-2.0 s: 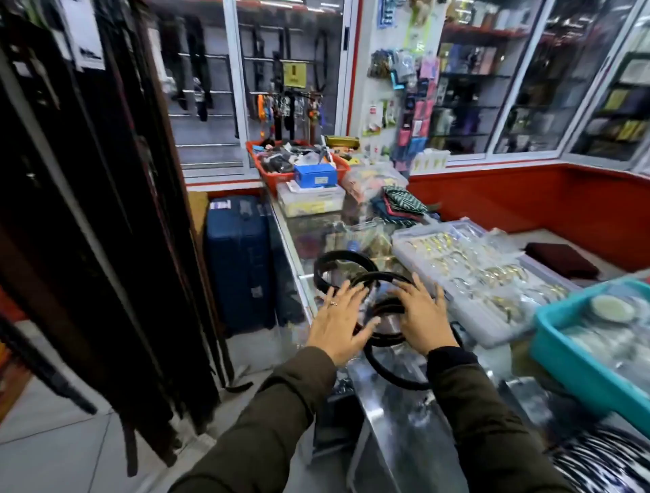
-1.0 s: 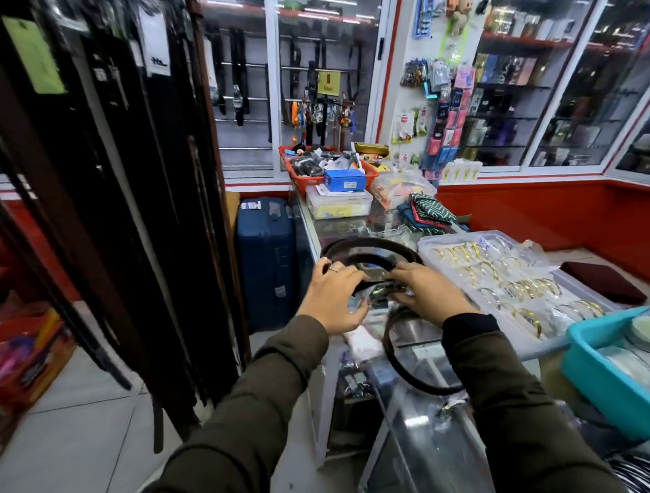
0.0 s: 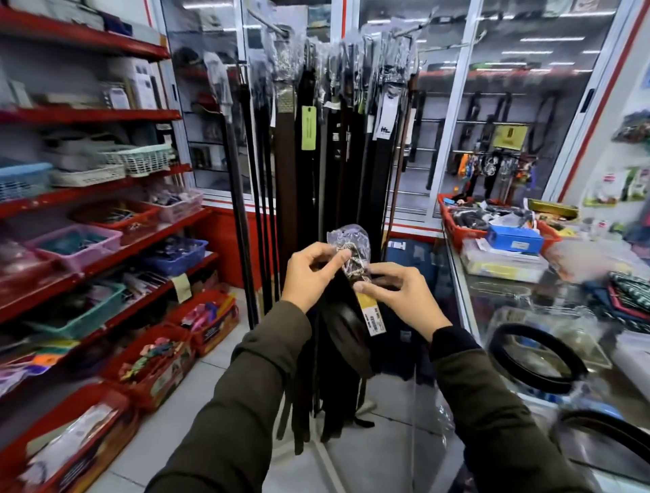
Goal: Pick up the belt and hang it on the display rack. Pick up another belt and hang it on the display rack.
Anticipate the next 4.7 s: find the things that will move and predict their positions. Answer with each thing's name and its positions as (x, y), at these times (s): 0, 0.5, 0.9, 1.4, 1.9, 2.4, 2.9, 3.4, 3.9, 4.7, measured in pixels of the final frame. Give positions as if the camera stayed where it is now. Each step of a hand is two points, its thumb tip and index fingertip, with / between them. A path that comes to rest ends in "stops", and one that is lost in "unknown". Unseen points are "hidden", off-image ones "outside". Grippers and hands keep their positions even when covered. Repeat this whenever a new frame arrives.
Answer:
dark belt with yellow tag and wrapped buckle: (349, 300) (302, 248) (270, 192) (270, 187) (283, 193) (280, 214) stops
dark belt with yellow tag and silver buckle: (604, 445) (604, 445) (604, 445) (604, 445) (604, 445) (604, 445) (604, 445) outside (635, 469) (438, 372)
left hand: (348, 255)/(342, 259) (281, 182)/(286, 183) (244, 81)/(248, 78) (245, 51)/(250, 55) (265, 98)/(265, 83) (349, 211)/(341, 176) (500, 361)/(500, 323) outside (587, 491)/(588, 475) (427, 326)/(427, 320)
right hand: (358, 288)/(360, 270) (300, 186)/(304, 174) (260, 71)/(265, 74) (259, 40)/(260, 51) (291, 94)/(290, 82) (379, 201)/(390, 169) (539, 377)/(550, 342) outside outside (432, 350)/(439, 336)

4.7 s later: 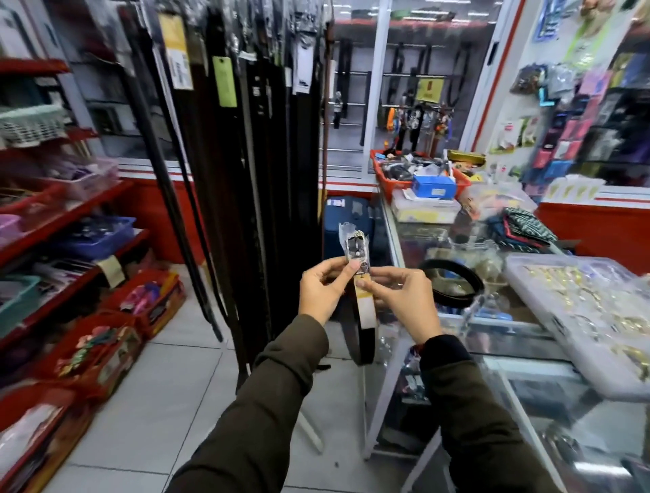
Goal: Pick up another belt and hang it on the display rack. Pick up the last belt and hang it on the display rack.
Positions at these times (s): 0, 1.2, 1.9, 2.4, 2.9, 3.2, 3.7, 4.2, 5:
dark belt with yellow tag and silver buckle: (361, 300) (174, 153) (185, 154) (198, 114) stops
black belt with rectangular wrapped buckle: (451, 283) (451, 283) (451, 283) (451, 283) (451, 283) (451, 283) (454, 285) (415, 276) (331, 241)
left hand: (354, 266)/(354, 262) (134, 11)/(137, 9) (164, 63)/(158, 46) (280, 186)/(271, 150) (395, 270)/(394, 242) (461, 312)/(446, 278) (445, 307)/(444, 296) (393, 277)/(396, 259) (329, 190)/(319, 182)
right hand: (358, 285)/(363, 273) outside (193, 49)/(188, 42) (299, 174)/(303, 146) (421, 274)/(418, 249) (479, 306)/(468, 282) (481, 308)/(468, 300) (415, 304)/(421, 296) (340, 224)/(343, 216)

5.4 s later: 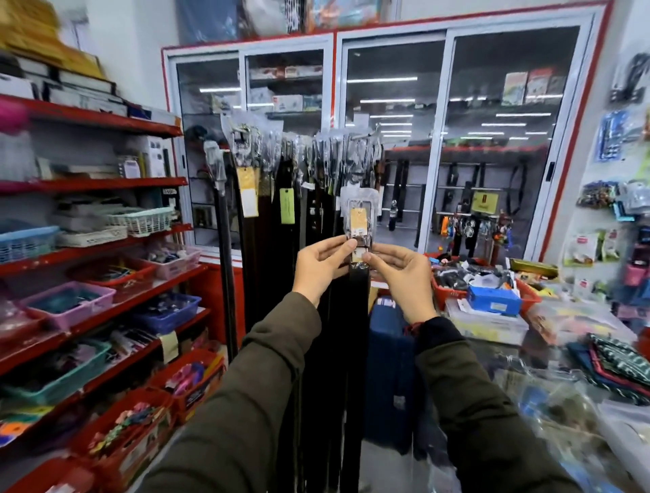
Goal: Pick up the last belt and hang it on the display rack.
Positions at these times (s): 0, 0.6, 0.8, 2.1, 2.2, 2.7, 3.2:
black belt with rectangular wrapped buckle: (355, 320) (377, 254) (374, 247) (355, 239) stops
left hand: (353, 245)/(348, 239) (373, 166)/(366, 160) (373, 171)/(366, 164) (351, 188)/(352, 157) (343, 190)/(343, 159) (249, 185)/(243, 149) (251, 186)/(249, 156)
right hand: (366, 258)/(369, 249) (387, 171)/(387, 166) (385, 174)/(385, 172) (367, 193)/(370, 159) (361, 189)/(368, 155) (271, 191)/(274, 157) (261, 200)/(258, 163)

